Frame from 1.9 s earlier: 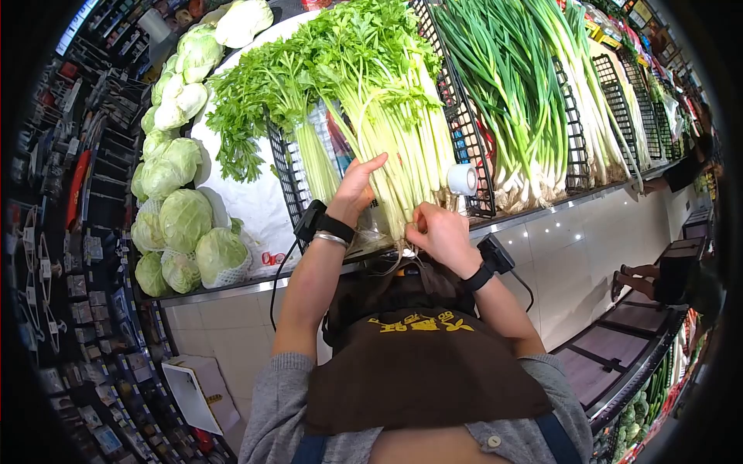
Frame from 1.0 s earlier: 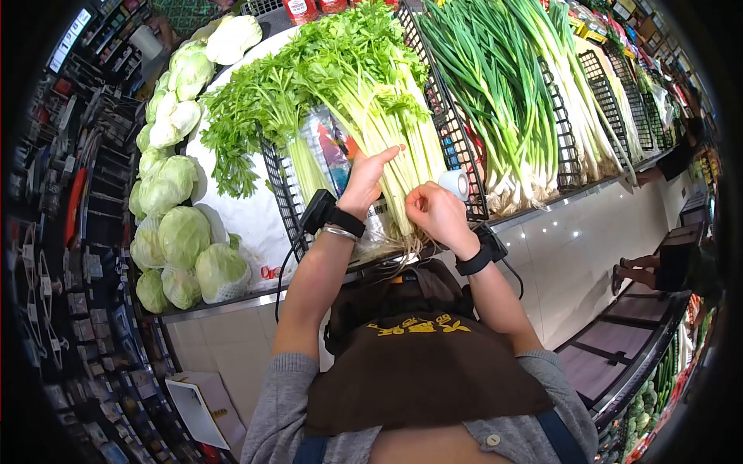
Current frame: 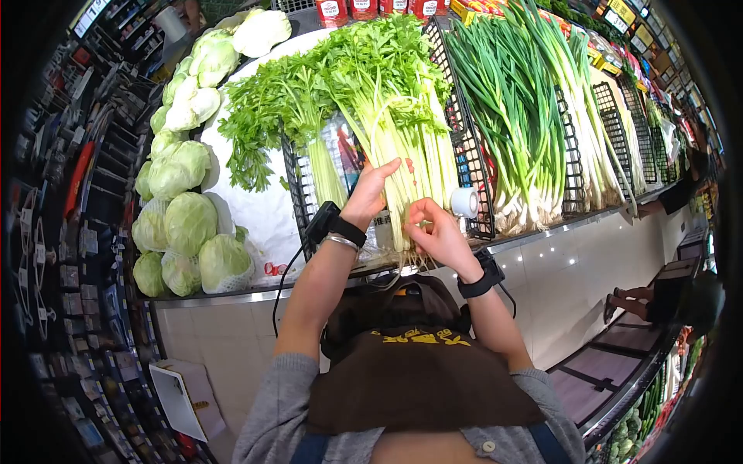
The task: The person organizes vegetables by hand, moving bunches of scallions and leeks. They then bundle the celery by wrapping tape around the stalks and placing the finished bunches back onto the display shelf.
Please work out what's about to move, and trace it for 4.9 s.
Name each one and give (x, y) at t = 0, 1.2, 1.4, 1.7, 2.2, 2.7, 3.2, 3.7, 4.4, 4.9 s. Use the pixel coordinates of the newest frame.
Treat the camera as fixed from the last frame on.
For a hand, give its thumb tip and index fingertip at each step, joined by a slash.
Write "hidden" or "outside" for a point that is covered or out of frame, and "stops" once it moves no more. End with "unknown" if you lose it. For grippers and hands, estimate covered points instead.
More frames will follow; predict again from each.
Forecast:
clear tape roll: (464, 202) (464, 202) (464, 202) (464, 202) (464, 202) (464, 198) (420, 218) (401, 219) (396, 234) (392, 247)
leafy celery bunch: (381, 130) (350, 82) (365, 134) (361, 128) (377, 134) (358, 121) (367, 137) (355, 129) (354, 129) (370, 135)
left hand: (399, 159)/(404, 151) (368, 180)/(379, 171) (393, 219)/(396, 217) (390, 202)/(398, 203) (407, 200)/(408, 200) (381, 204)/(373, 198) (384, 220)/(379, 216) (367, 219)/(358, 208) (338, 216)/(296, 181) (349, 215)/(364, 215)
right hand: (408, 227)/(409, 222) (323, 99)/(327, 100) (351, 139)/(356, 144) (397, 228)/(408, 216) (414, 249)/(423, 244) (455, 221)/(461, 207) (425, 214)/(420, 193) (391, 220)/(394, 217) (331, 196)/(353, 209) (367, 216)/(357, 215)

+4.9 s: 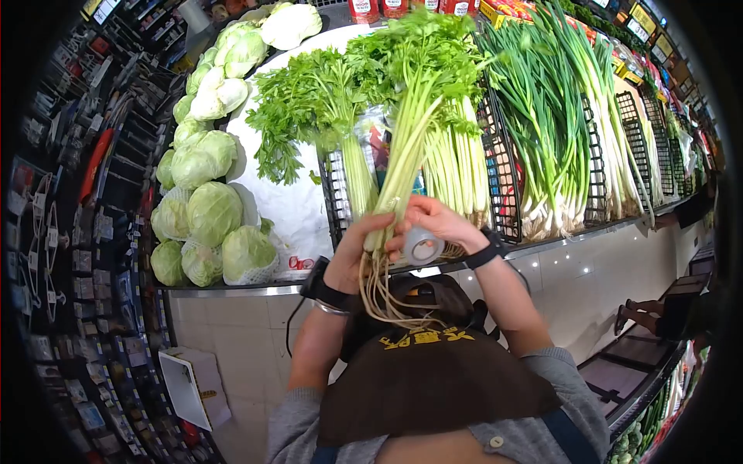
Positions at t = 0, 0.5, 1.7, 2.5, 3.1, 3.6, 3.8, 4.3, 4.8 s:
clear tape roll: (423, 246) (417, 248) (418, 262) (427, 237) (432, 223) (432, 236) (442, 238) (438, 250) (433, 253)
leafy celery bunch: (411, 133) (414, 151) (353, 130) (413, 131) (428, 168) (418, 194) (435, 194) (431, 204) (427, 202)
left hand: (388, 212)/(402, 213) (375, 226)/(380, 240) (405, 248)/(406, 248) (426, 239)/(423, 232) (395, 267)/(388, 236) (430, 220)/(408, 192) (439, 224)/(423, 206) (405, 205)/(428, 230) (399, 230)/(392, 222)
right hand: (406, 214)/(394, 212) (396, 231)/(390, 234) (381, 245)/(381, 254) (402, 229)/(404, 234) (429, 187)/(411, 188) (412, 195)/(413, 204) (420, 202)/(431, 218) (425, 233)/(407, 212) (414, 229)/(412, 227)

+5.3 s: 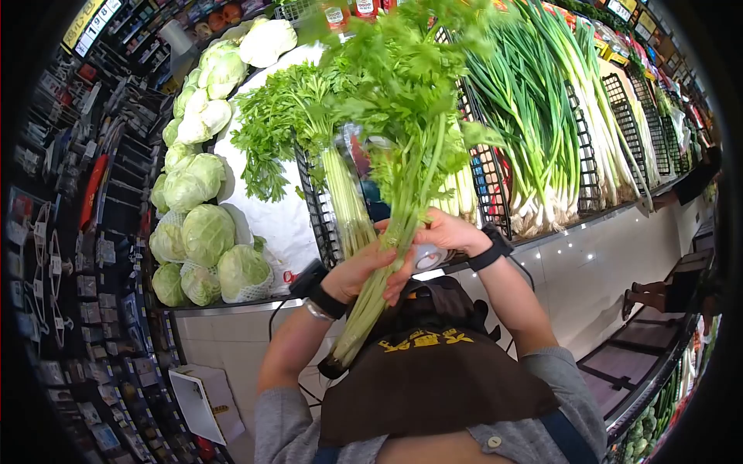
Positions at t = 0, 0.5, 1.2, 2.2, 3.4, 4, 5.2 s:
clear tape roll: (427, 256) (409, 228) (394, 219) (490, 211) (479, 192) stops
leafy celery bunch: (409, 203) (373, 204) (354, 197) (351, 147) stops
leafy celery bunch: hidden hidden hidden (408, 140) (396, 146) (379, 110) (401, 140)
left hand: (390, 243)/(406, 258) (375, 246)/(369, 244) (372, 218)/(370, 214) (422, 200)/(413, 205) (415, 199)/(425, 200) (377, 153)/(393, 153) (424, 213)/(430, 206)
right hand: (406, 238)/(396, 236) (396, 232)/(391, 226) (379, 221)/(382, 220) (485, 193)/(485, 200) (431, 228)/(442, 234) (415, 188)/(412, 184) (399, 164)/(394, 173)

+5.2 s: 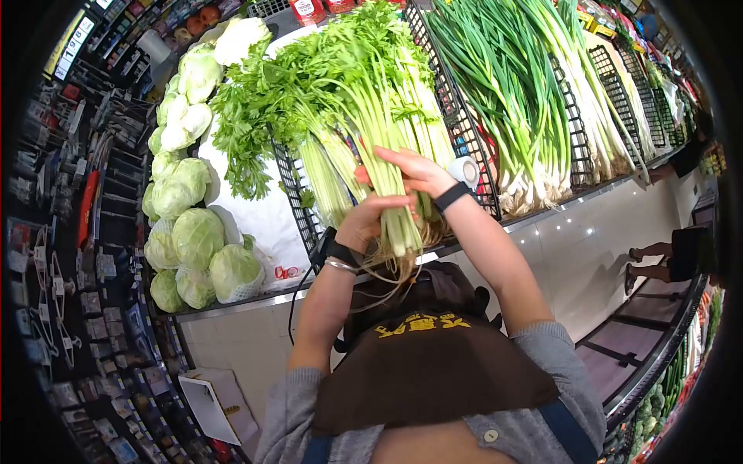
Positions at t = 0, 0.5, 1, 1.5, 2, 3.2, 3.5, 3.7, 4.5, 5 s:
clear tape roll: (464, 172) (464, 172) (464, 172) (464, 172) (464, 172) (393, 211) (394, 220) (391, 221) (380, 226) (373, 228)
leafy celery bunch: (374, 125) (341, 131) (359, 131) (318, 141) (321, 141) (334, 136) (339, 126) (343, 129) (346, 131) (350, 127)
left hand: (404, 198)/(411, 190) (387, 199)/(386, 193) (403, 192)/(410, 189) (348, 213)/(359, 202) (355, 213)/(366, 201) (368, 216)/(362, 205) (338, 217)/(326, 210) (343, 222)/(328, 213) (351, 222)/(314, 181) (348, 226)/(337, 200)
right hand: (374, 150)/(370, 159) (344, 154)/(358, 142) (401, 251)/(399, 229) (375, 194)/(373, 183) (375, 237)/(384, 235) (386, 216)/(385, 203) (368, 207)/(373, 208) (338, 211)/(352, 211) (332, 209)/(355, 211) (349, 214)/(370, 219)

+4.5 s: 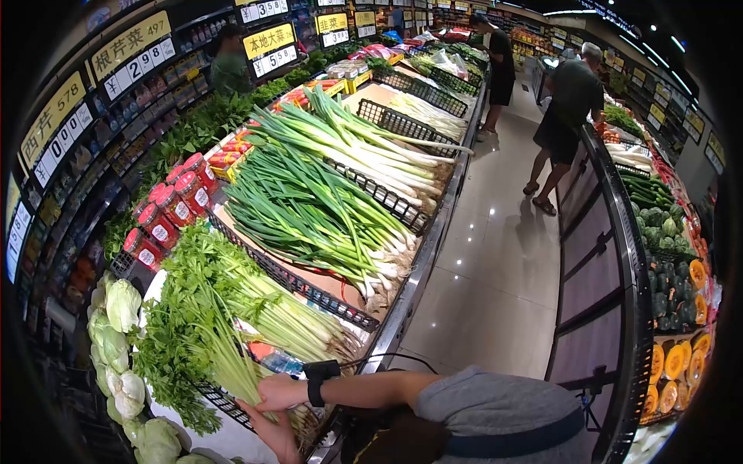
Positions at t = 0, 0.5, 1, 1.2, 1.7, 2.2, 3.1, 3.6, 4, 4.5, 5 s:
clear tape roll: (296, 401) (298, 402) (292, 417) (292, 422) (300, 410) (299, 400) (305, 406) (308, 409) (295, 417) (303, 392) (311, 369)
leafy celery bunch: (226, 354) (227, 349) (212, 355) (209, 355) (209, 358) (205, 338) (224, 349) (221, 348) (210, 370) (246, 348) (194, 381)
left hand: (279, 409)/(234, 400) (280, 411)/(261, 400) (266, 432)/(258, 418) (253, 441)/(263, 429) (292, 426)/(301, 426) (271, 422)/(286, 418) (302, 414)/(288, 403) (286, 429)/(295, 431) (284, 444)/(290, 435) (299, 412)/(276, 403) (224, 404)/(230, 387)
right hand: (260, 409)/(277, 400) (271, 406)/(287, 399) (252, 412)/(270, 423) (256, 421)/(271, 427) (269, 425)/(285, 412) (264, 406)/(276, 408) (283, 408)/(297, 388) (275, 416)/(291, 415) (267, 436)/(280, 424) (288, 413)/(306, 401) (290, 364)/(298, 367)

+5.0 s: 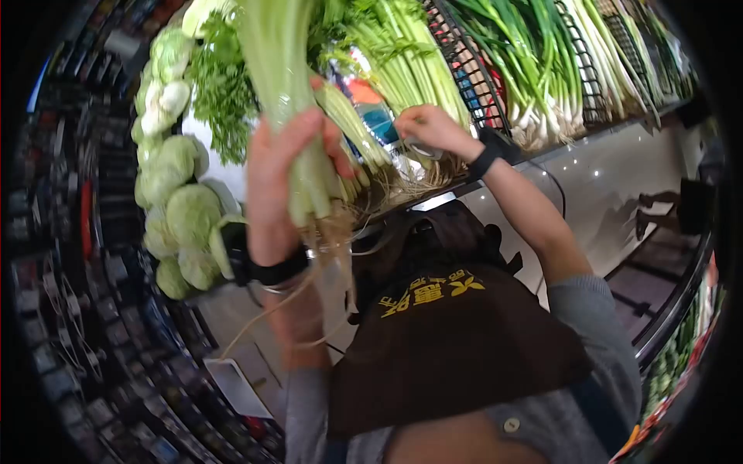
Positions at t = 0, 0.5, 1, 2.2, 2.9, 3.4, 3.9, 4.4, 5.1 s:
clear tape roll: (425, 146) (410, 160) (402, 156) (395, 185) (411, 196) (414, 182) hidden hidden hidden
leafy celery bunch: (279, 58) (326, 108) (365, 116) (358, 147) (387, 136) (353, 135) (361, 138) (375, 121) (335, 84)
left hand: (311, 113)/(330, 98) (353, 149)/(345, 142) (374, 157)/(358, 147) (321, 157)/(356, 165) (356, 176)/(354, 185) (367, 200)/(373, 188) (389, 196)/(355, 167) (314, 201)/(378, 206) (361, 111)/(356, 104)
right hand: (398, 126)/(402, 135) (382, 135)/(370, 140) (371, 137)/(372, 145) (369, 174)/(349, 154) (383, 180)/(373, 178) (381, 168)/(375, 164) (367, 173)/(381, 171) (374, 194)/(354, 171) (381, 109)/(382, 117)

